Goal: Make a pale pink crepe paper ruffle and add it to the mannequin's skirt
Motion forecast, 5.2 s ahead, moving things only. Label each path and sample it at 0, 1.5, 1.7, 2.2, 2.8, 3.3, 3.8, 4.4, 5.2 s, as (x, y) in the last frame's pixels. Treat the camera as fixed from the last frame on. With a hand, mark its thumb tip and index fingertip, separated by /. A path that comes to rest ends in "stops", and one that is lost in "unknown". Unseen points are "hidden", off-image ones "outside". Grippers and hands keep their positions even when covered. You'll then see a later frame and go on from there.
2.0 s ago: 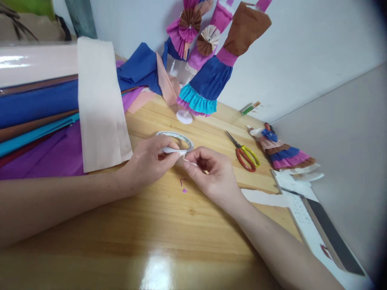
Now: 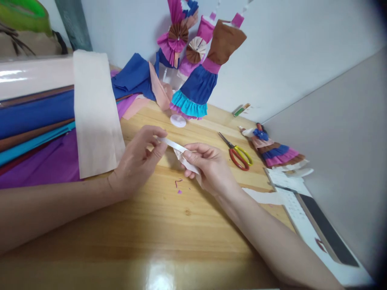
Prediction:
white double-sided tape roll: (178, 147) (177, 138) (174, 143) (173, 150) (171, 148) (164, 143) (168, 144) (170, 145) (174, 140)
pale pink crepe paper strip: (187, 164) (184, 160) (177, 161) (254, 200) (254, 199) (177, 162) (179, 160) (182, 161) (184, 161)
left hand: (166, 145)/(167, 137) (176, 160)/(168, 169) (167, 145)/(170, 149) (174, 161)/(169, 171) (170, 159)/(163, 170) (167, 153)/(159, 166) (167, 154)/(153, 165) (168, 155)/(159, 166) (171, 152)/(169, 160)
right hand: (181, 152)/(181, 151) (183, 150)/(181, 152) (177, 155)/(177, 156) (177, 163)/(174, 147) (174, 163)/(180, 137) (175, 169)/(177, 138) (187, 161)/(182, 158) (192, 157)/(186, 161) (196, 157)/(192, 161)

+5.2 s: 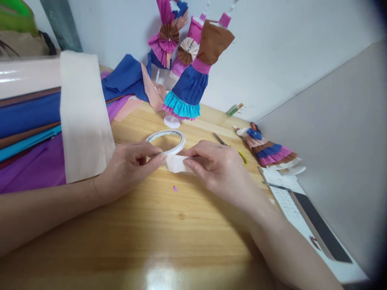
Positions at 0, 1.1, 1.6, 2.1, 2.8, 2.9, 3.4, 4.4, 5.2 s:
white double-sided tape roll: (166, 143) (164, 145) (165, 146) (165, 146) (167, 147) (168, 144) (169, 137) (167, 141) (166, 153)
left hand: (163, 155)/(161, 163) (162, 157)/(158, 168) (162, 157)/(159, 167) (163, 158)/(161, 166) (164, 160)/(164, 156) (164, 156)/(162, 131) (178, 172)/(172, 176) (165, 160)/(157, 172) unknown
right hand: (188, 159)/(184, 163) (179, 163)/(176, 169) (175, 161)/(175, 167) (174, 159)/(179, 166) (171, 163)/(174, 162) (173, 158)/(178, 157) (175, 153)/(181, 152) (175, 153)/(181, 154) (170, 169)/(168, 162)

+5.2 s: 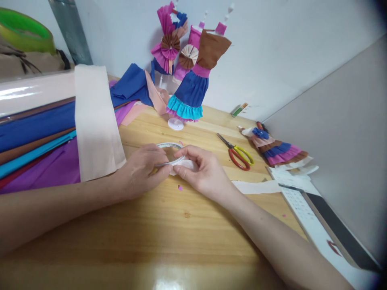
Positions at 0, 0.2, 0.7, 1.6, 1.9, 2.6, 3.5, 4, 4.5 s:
pale pink crepe paper strip: (184, 164) (185, 166) (251, 187) (174, 165) (173, 166) (173, 167) (179, 163) (182, 166) (178, 168)
right hand: (174, 168)/(172, 162) (175, 169)/(169, 154) (177, 173)/(181, 136) (184, 160)/(183, 164) (181, 166)/(179, 171) (178, 162)/(183, 165) (182, 161)/(189, 164) (191, 166)/(194, 169) (185, 167)/(186, 172)

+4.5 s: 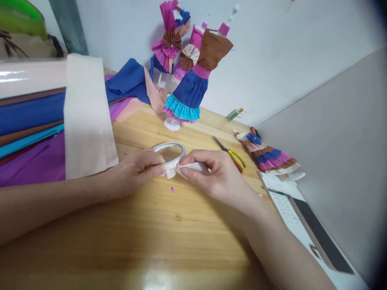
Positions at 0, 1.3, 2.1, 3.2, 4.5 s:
right hand: (179, 169)/(180, 174) (181, 167)/(185, 170) (180, 167)/(189, 171) (185, 181)/(180, 175) (182, 166)/(191, 173)

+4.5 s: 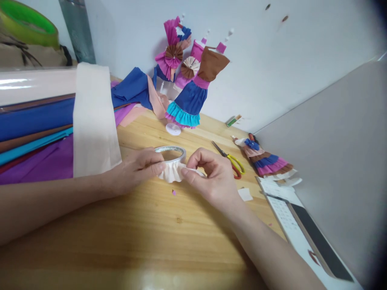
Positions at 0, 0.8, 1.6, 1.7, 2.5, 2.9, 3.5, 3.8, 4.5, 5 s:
left hand: (165, 164)/(155, 176) (166, 164)/(156, 176) (167, 167)/(154, 179) (167, 167)/(155, 180) (166, 165)/(157, 178) (166, 167)/(155, 179) (166, 168)/(154, 180) (167, 168)/(153, 180) (167, 170)/(160, 184) (167, 167)/(161, 180)
right hand: (183, 169)/(192, 175) (184, 167)/(190, 170) (181, 167)/(187, 175) (181, 167)/(187, 175) (193, 166)/(200, 171) (185, 170)/(189, 174) (182, 171)/(184, 175) (183, 169)/(187, 172) (182, 171)/(196, 173) (188, 171)/(195, 175)

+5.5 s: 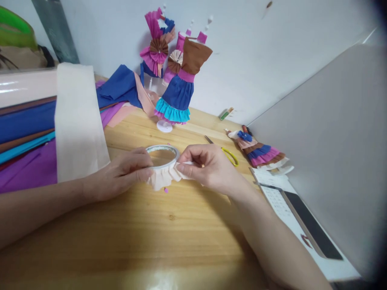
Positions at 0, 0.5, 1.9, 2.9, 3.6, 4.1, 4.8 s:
white double-sided tape roll: (162, 156) (162, 157) (163, 158) (156, 160) (154, 140) (156, 125) (163, 106)
pale pink crepe paper strip: (165, 176) (165, 176) (165, 180) (156, 180) (157, 164) (152, 144) (172, 128)
left hand: (155, 168)/(156, 185) (155, 167)/(153, 182) (155, 172)/(161, 188) (160, 170)/(150, 181) (161, 160)/(146, 166) (150, 133)/(143, 147) (163, 119)/(155, 133)
right hand: (175, 169)/(181, 173) (174, 170)/(179, 174) (175, 168)/(181, 159) (163, 174)/(163, 176) (167, 166)/(158, 138) (163, 136)/(159, 116) (180, 124)/(190, 128)

